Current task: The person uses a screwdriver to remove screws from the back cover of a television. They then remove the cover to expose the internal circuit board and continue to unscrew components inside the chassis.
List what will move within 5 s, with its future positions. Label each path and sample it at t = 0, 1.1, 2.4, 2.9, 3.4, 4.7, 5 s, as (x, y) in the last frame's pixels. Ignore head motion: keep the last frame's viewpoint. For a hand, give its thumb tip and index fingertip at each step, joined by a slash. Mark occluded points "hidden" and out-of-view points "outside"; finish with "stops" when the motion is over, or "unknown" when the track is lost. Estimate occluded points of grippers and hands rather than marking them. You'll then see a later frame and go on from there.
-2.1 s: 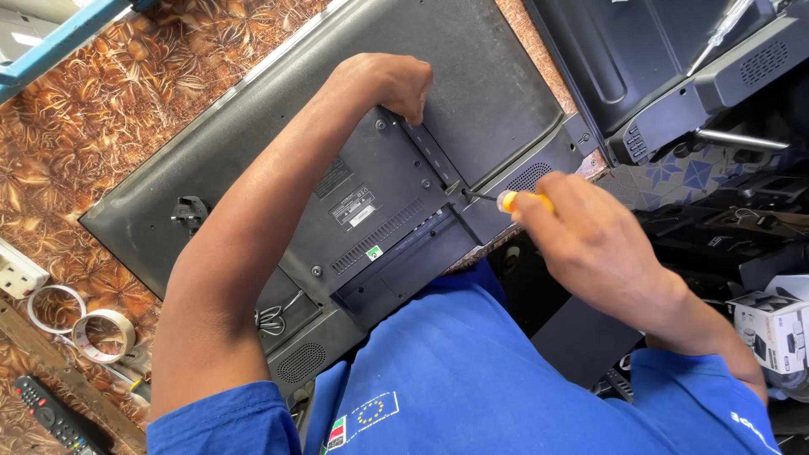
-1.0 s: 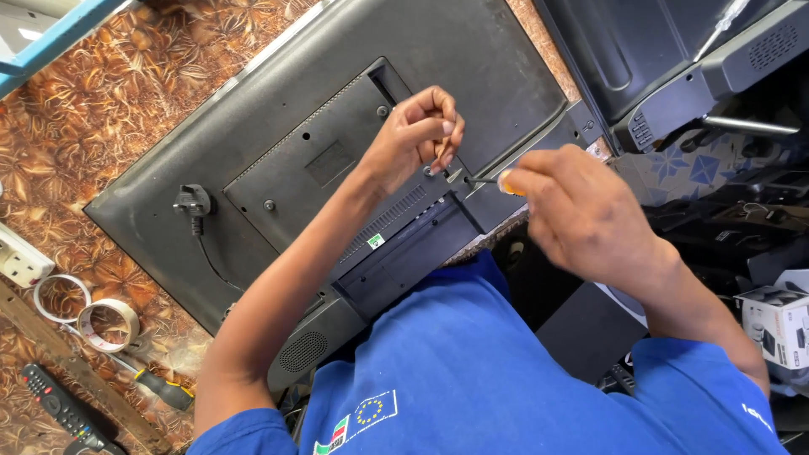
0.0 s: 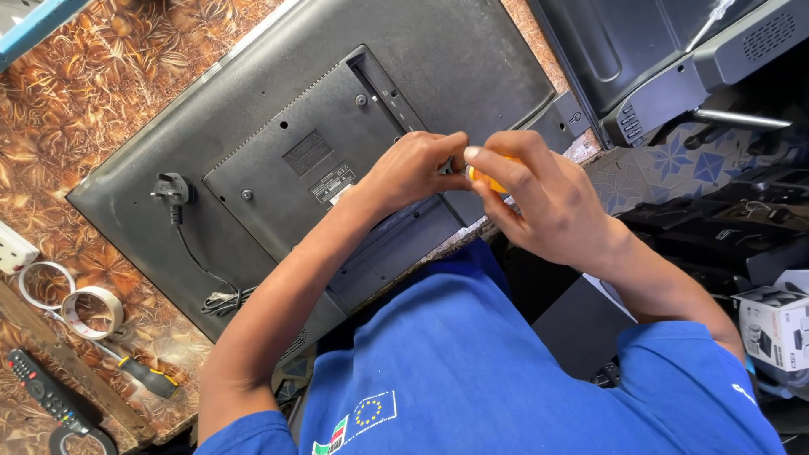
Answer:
orange-handled screwdriver: (483, 176) (473, 139) (400, 163) (397, 163) (393, 166) (398, 266) (377, 265)
left hand: (482, 186)/(449, 165) (375, 206)/(396, 212) (385, 169)/(387, 151) (410, 146)/(420, 147) (417, 149)/(405, 153) (297, 220)/(298, 257) (315, 235)/(324, 262)
right hand: (480, 177)/(477, 153) (493, 129)/(500, 122) (392, 151)/(424, 156) (460, 153)/(395, 169) (446, 151)/(389, 158) (426, 248)/(436, 248) (397, 242)/(383, 250)

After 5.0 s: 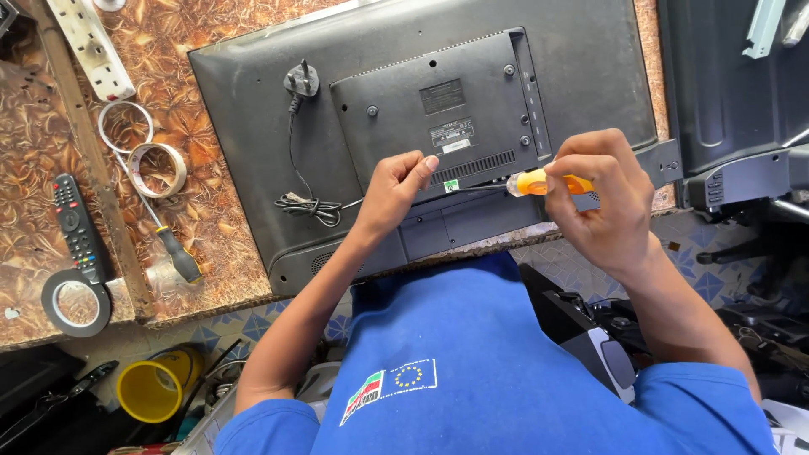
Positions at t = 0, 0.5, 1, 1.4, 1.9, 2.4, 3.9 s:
orange-handled screwdriver: (528, 183) (519, 182) (473, 214) (469, 207) (484, 189) (519, 189) (663, 58)
left hand: (436, 158)/(427, 189) (429, 162)/(434, 184) (462, 204)/(481, 200) (463, 196)/(465, 206) (468, 189)/(459, 195) (422, 145)/(432, 166) (430, 209)/(419, 162)
right hand: (556, 168)/(550, 167) (547, 166)/(538, 165) (508, 235)/(471, 235) (528, 214)/(470, 227) (503, 212)/(464, 196) (548, 184)/(541, 179) (642, 103)/(645, 70)

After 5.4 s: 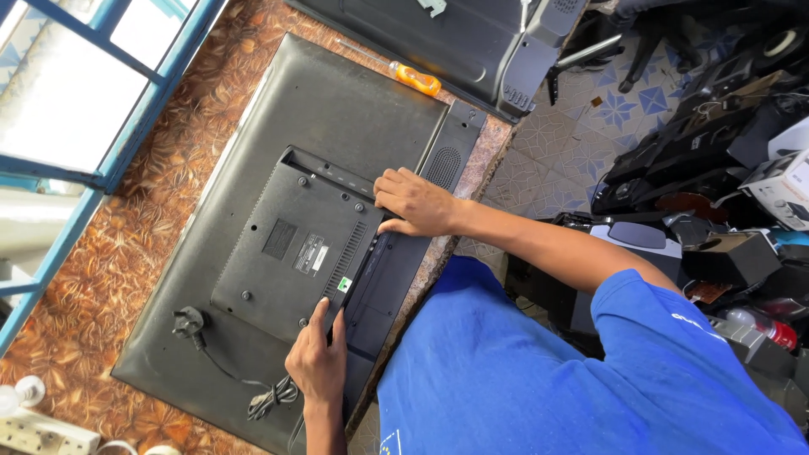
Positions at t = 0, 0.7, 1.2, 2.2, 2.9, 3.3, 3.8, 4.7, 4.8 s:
left hand: (337, 312)/(323, 303) (337, 309)/(329, 304) (337, 306)/(328, 300) (420, 266)/(363, 255) (420, 269)/(367, 255) (403, 265)/(364, 259) (291, 364)/(291, 350) (294, 363)/(298, 344) (301, 354)/(307, 339)
right hand: (375, 233)/(384, 208) (380, 223)/(378, 203) (390, 221)/(382, 201) (381, 211)/(380, 198) (381, 212)/(376, 201) (375, 232)/(367, 231) (361, 310)/(342, 298) (353, 293)/(340, 301) (351, 293)/(340, 301)

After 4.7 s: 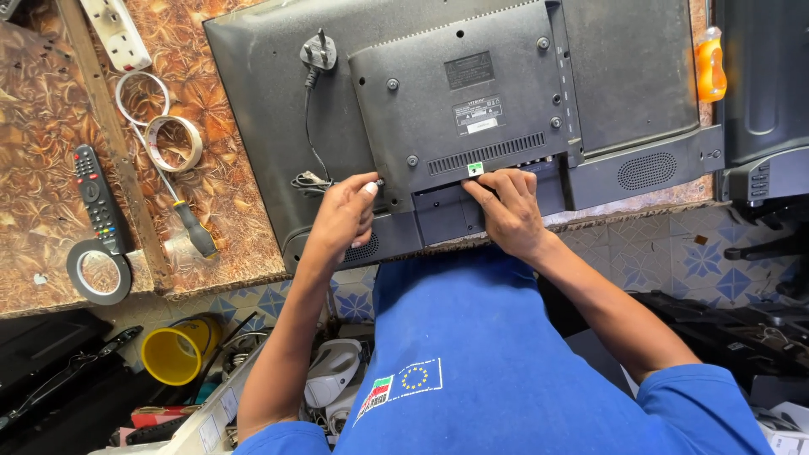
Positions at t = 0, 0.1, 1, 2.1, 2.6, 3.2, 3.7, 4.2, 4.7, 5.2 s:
left hand: (371, 186)/(382, 175) (380, 186)/(392, 179) (380, 185)/(389, 172) (396, 156)/(384, 171) (397, 153)/(386, 169) (389, 150)/(374, 171) stops
right hand: (483, 189)/(466, 184) (483, 188)/(466, 184) (424, 208)/(419, 203) (553, 164)/(570, 119) (556, 161)/(568, 117) (541, 167)/(557, 117) (545, 157)/(564, 117) stops

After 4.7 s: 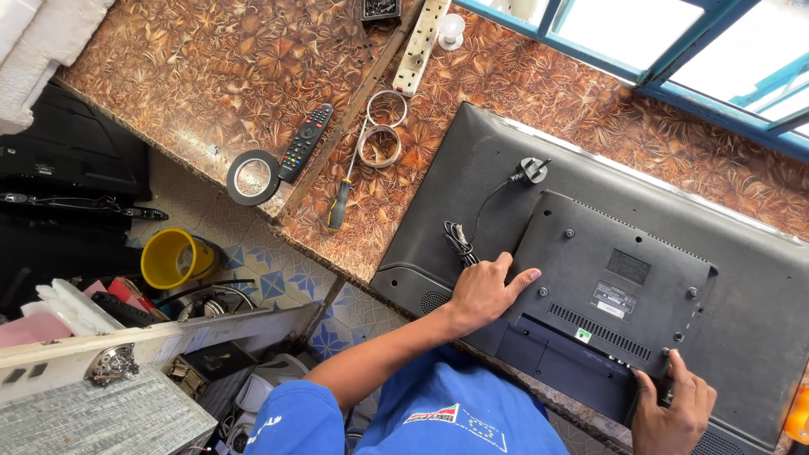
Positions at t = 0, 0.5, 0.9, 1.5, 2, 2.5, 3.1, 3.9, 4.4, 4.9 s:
left hand: (535, 274)/(504, 278) (535, 273)/(503, 279) (537, 273)/(505, 281) (535, 273)/(515, 265) (541, 280)/(522, 256) (545, 283)/(540, 245) (556, 273)/(541, 254) (584, 413)/(598, 358) (584, 413)/(603, 356) (550, 397)/(569, 341)
right hand: (638, 369)/(673, 352) (639, 368)/(672, 354) (643, 371)/(675, 353) (643, 371)/(678, 356) (656, 375)/(684, 362) (653, 377)/(690, 361) (675, 386)/(694, 363) (670, 384)/(690, 357) (677, 389)/(685, 373) (574, 394)/(601, 364)

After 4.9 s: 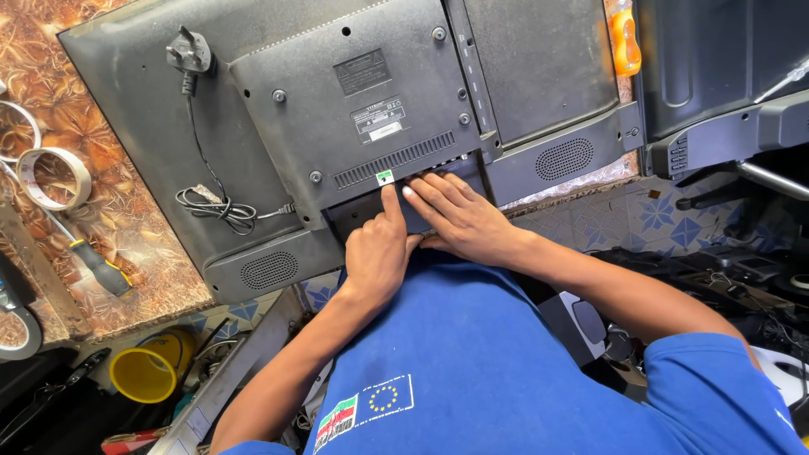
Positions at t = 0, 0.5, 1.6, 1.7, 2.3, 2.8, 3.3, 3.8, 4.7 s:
left hand: (419, 241)/(386, 187) (420, 237)/(389, 188) (420, 241)/(391, 193) (420, 242)/(391, 194) (421, 242)/(388, 196) (412, 227)/(396, 204) (393, 214)/(404, 196) (396, 212)/(403, 201) (402, 216)/(402, 210)
right hand: (412, 237)/(407, 193) (433, 229)/(409, 187) (421, 212)/(415, 189) (423, 212)/(415, 189) (426, 214)/(412, 186) (425, 220)/(417, 194) (416, 233)/(415, 189) (431, 237)/(423, 199) (480, 164)/(488, 147)

